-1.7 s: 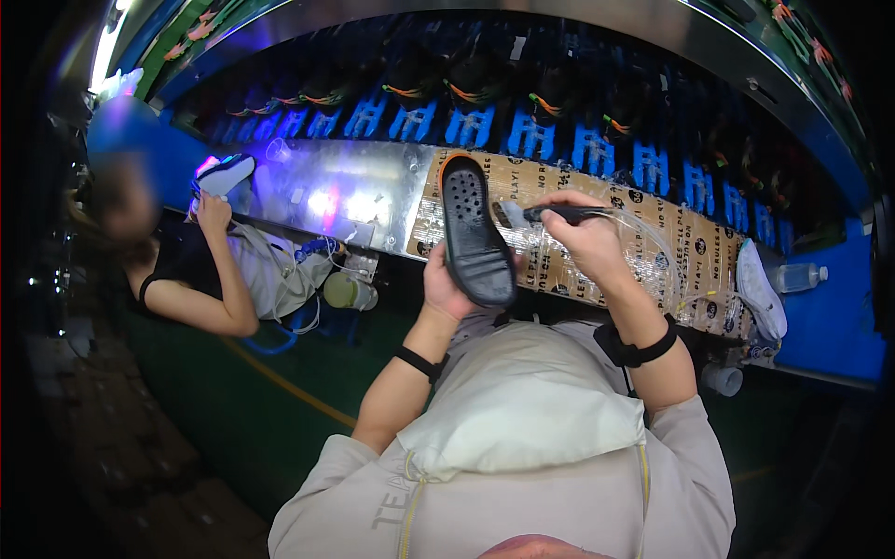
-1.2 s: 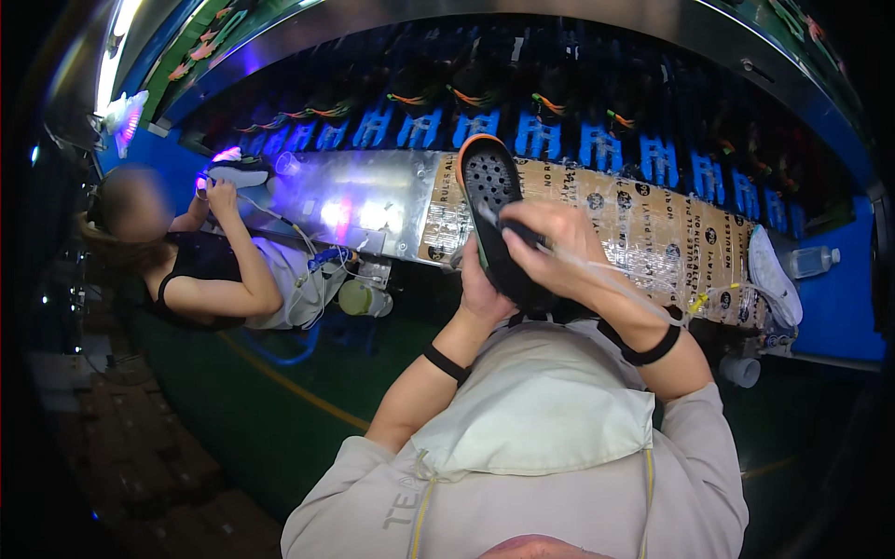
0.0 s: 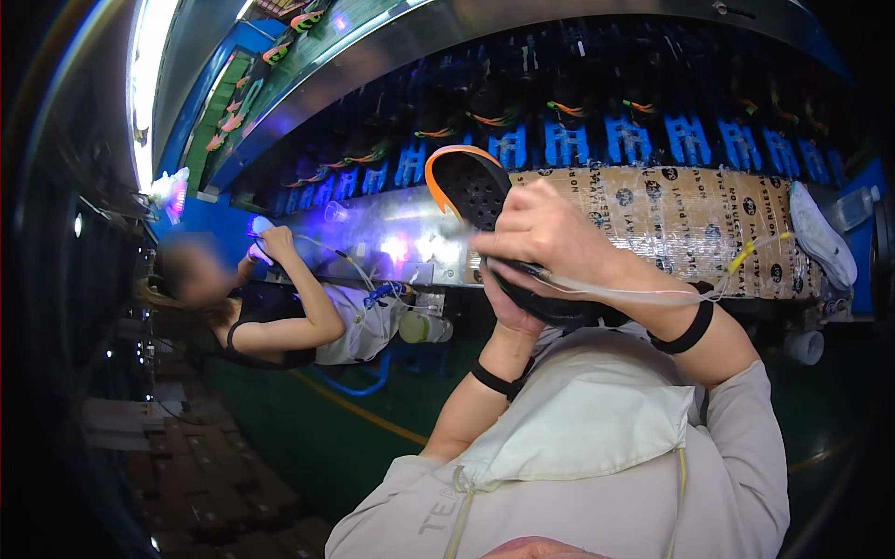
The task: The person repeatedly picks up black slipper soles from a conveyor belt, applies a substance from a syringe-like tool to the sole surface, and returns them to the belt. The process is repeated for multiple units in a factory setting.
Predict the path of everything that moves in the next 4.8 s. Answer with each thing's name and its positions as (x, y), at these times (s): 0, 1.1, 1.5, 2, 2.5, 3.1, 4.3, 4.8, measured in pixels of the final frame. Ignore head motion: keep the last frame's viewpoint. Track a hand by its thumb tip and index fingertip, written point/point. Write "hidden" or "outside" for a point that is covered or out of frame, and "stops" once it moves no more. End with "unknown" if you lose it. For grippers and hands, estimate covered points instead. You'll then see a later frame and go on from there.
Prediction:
glue brush applicator with tube: (515, 257) (532, 295) (551, 327) (570, 320) (576, 299) (590, 211) (621, 223) (660, 202)
black sole with orange and green trim: (501, 235) (445, 217) (435, 209) (501, 166) (568, 178) (559, 215) (531, 220) (538, 230)
left hand: (472, 255)/(513, 215) (418, 247)/(479, 204) (391, 243)/(482, 190) (414, 191)/(498, 165) (489, 170)/(529, 176) (498, 209)/(546, 206) (517, 251)/(529, 215) (482, 232)/(531, 216)
right hand: (502, 257)/(483, 241) (528, 311)/(502, 295) (551, 342)/(522, 325) (569, 321)/(541, 304) (577, 310)/(545, 295) (587, 225)/(577, 206) (610, 233)/(604, 223) (654, 207)/(653, 191)

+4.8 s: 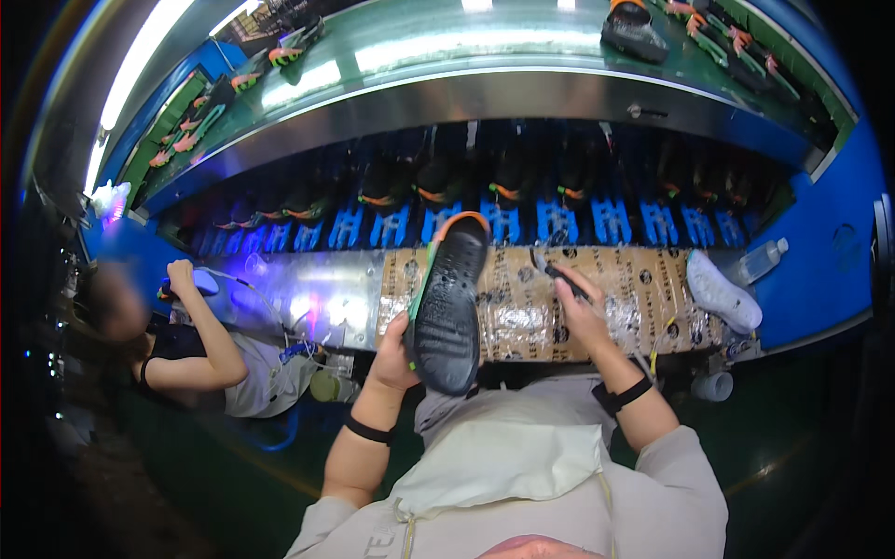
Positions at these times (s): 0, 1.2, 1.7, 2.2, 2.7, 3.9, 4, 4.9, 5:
glue brush applicator with tube: (564, 278) (573, 301) (570, 303) (565, 293) (543, 277) (469, 283) (461, 295) (451, 325) (454, 294)
black sole with orange and green trim: (449, 303) (553, 28) stops
black sole with orange and green trim: hidden (214, 107) (202, 122) (198, 122) (377, 272) (471, 323) (469, 319) (443, 321) (437, 318)
left hand: (398, 304)/(444, 291) (208, 131)/(196, 127) (194, 143)/(192, 142) (204, 126)/(182, 129) (361, 268)/(386, 250) (424, 304)/(467, 283) (421, 299)/(464, 280) (392, 300)/(437, 282) (386, 294)/(428, 272)
right hand: (557, 283)/(557, 268) (571, 308)/(572, 294) (568, 308)/(571, 296) (564, 301)/(567, 286) (539, 280)/(536, 270) (457, 286)/(456, 273) (453, 301)/(450, 286) (449, 334)/(434, 319) (445, 321)/(435, 303)

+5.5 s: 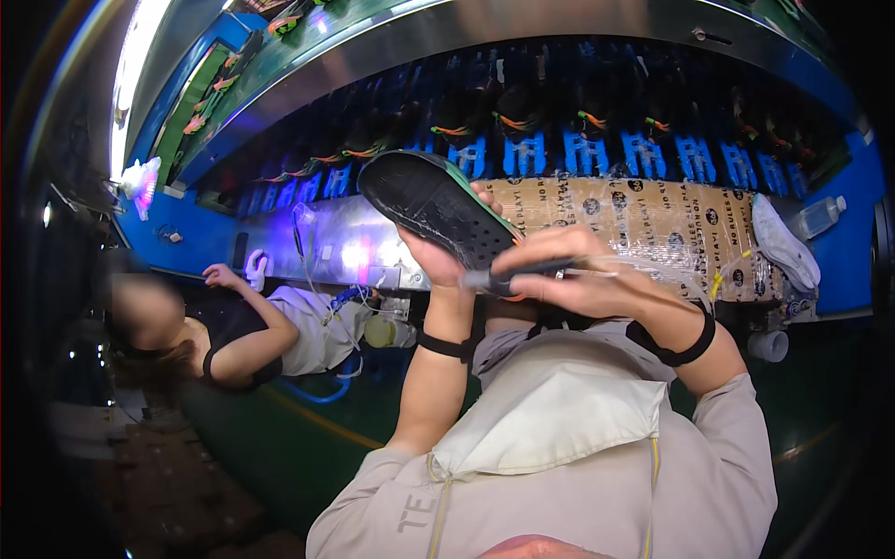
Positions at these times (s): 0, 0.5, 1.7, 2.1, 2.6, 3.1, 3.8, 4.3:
glue brush applicator with tube: (524, 274) (539, 293) (593, 203) (557, 220) (524, 269) (497, 213) (502, 260) (506, 274)
black sole with orange and green trim: (442, 217) (431, 178) (438, 216) (495, 268) (506, 234) (508, 241) (487, 225) (461, 213)
left hand: (394, 209)/(462, 179) (347, 180)/(453, 132) (371, 208)/(425, 182) (466, 276)/(510, 265) (480, 258)/(516, 237) (479, 253)/(517, 227) (456, 246)/(496, 215) (428, 236)/(483, 204)
right hand: (517, 286)/(502, 267) (536, 303)/(509, 285) (583, 213)/(574, 201) (546, 223)/(540, 217) (515, 274)/(513, 260) (493, 224)/(485, 200) (494, 272)/(478, 255) (499, 285)/(477, 271)

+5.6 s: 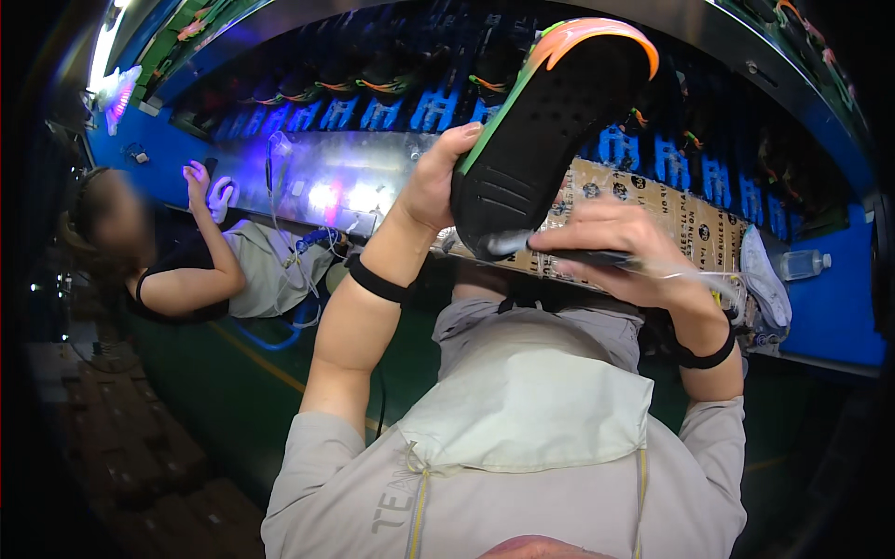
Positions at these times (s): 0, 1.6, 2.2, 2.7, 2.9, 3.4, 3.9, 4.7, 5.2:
glue brush applicator with tube: (566, 252) (583, 213) (598, 232) (633, 220) (630, 225) (629, 225) (630, 220) (542, 204) (547, 218)
black sole with orange and green trim: (543, 133) (505, 192) (496, 181) (583, 72) outside outside stops
left hand: (474, 125)/(538, 139) (463, 189)/(518, 183) (474, 203)/(480, 163) (513, 10)/(627, 52) outside outside outside (201, 34)/(193, 36) (196, 34)/(196, 11)
right hand: (559, 278)/(541, 247) (579, 235)/(564, 214) (589, 230)/(579, 225) (627, 218)/(625, 206) (623, 223)/(622, 210) (623, 225)/(619, 213) (626, 220)/(620, 210) (541, 213)/(538, 193) (544, 224)/(540, 203)

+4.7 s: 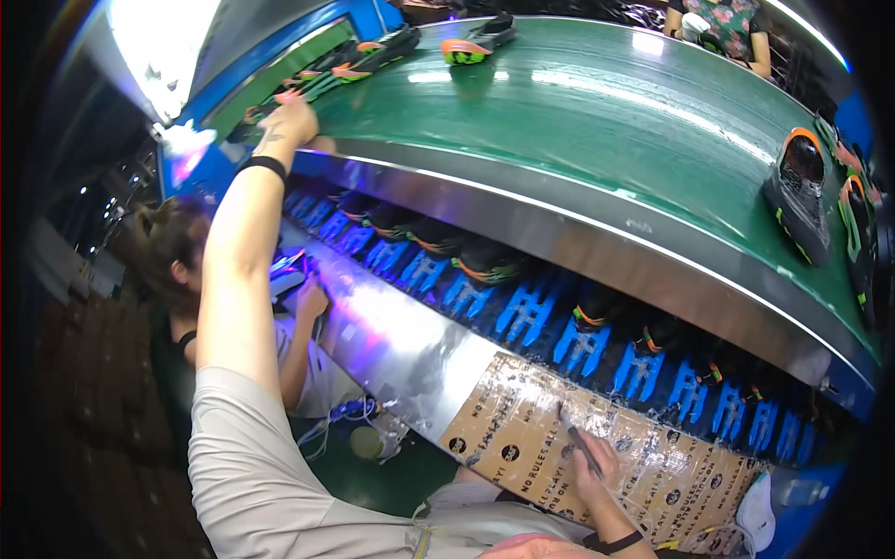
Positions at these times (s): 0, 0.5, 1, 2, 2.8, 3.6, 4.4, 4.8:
glue brush applicator with tube: (580, 444) (579, 458) (576, 454) (569, 456) (611, 483) (569, 478) (561, 494) (507, 540)
black sole with orange and green trim: hidden (304, 90) (328, 73) (368, 74) (549, 485) (555, 477) (532, 485) (496, 461)
left hand: (301, 115)/(294, 110) (301, 101)/(307, 73) (312, 99)/(310, 99) (375, 90)/(365, 79) (502, 452)/(565, 448) (515, 443)/(568, 439) (486, 443)/(553, 444) (453, 430)/(523, 434)
right hand: (576, 452)/(581, 433) (574, 462)/(579, 441) (565, 457)/(574, 437) (560, 456)/(566, 440) (598, 483)/(597, 470) (555, 482)/(560, 467) (549, 503)/(551, 481) (504, 540)/(495, 529)

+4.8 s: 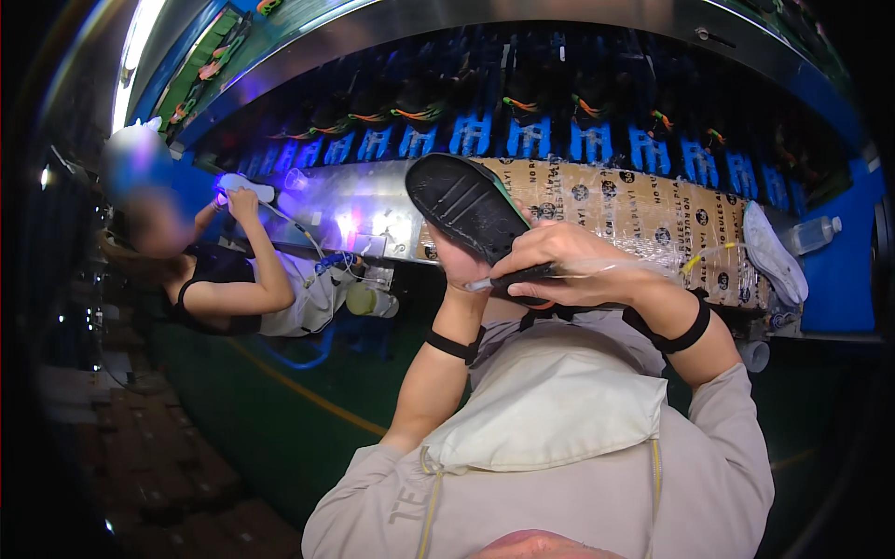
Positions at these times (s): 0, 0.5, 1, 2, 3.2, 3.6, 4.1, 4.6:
glue brush applicator with tube: (520, 277) (517, 286) (520, 252) (546, 250) (510, 239) (499, 181) (485, 231) (487, 257)
black sole with orange and green trim: (475, 221) (419, 198) (407, 165) (510, 149) (495, 223) (499, 228) (474, 217) (447, 203)
left hand: (425, 207)/(484, 180) (364, 193)/(423, 157) (333, 170)/(431, 122) (514, 84)/(523, 138) (468, 238)/(506, 218) (471, 236)/(513, 213) (445, 232)/(491, 202) (425, 231)/(474, 203)
right hand: (517, 279)/(500, 264) (505, 289)/(483, 270) (520, 267)/(495, 246) (543, 267)/(511, 249) (497, 243)/(501, 233) (489, 191)/(484, 171) (476, 233)/(463, 216) (477, 263)/(460, 251)

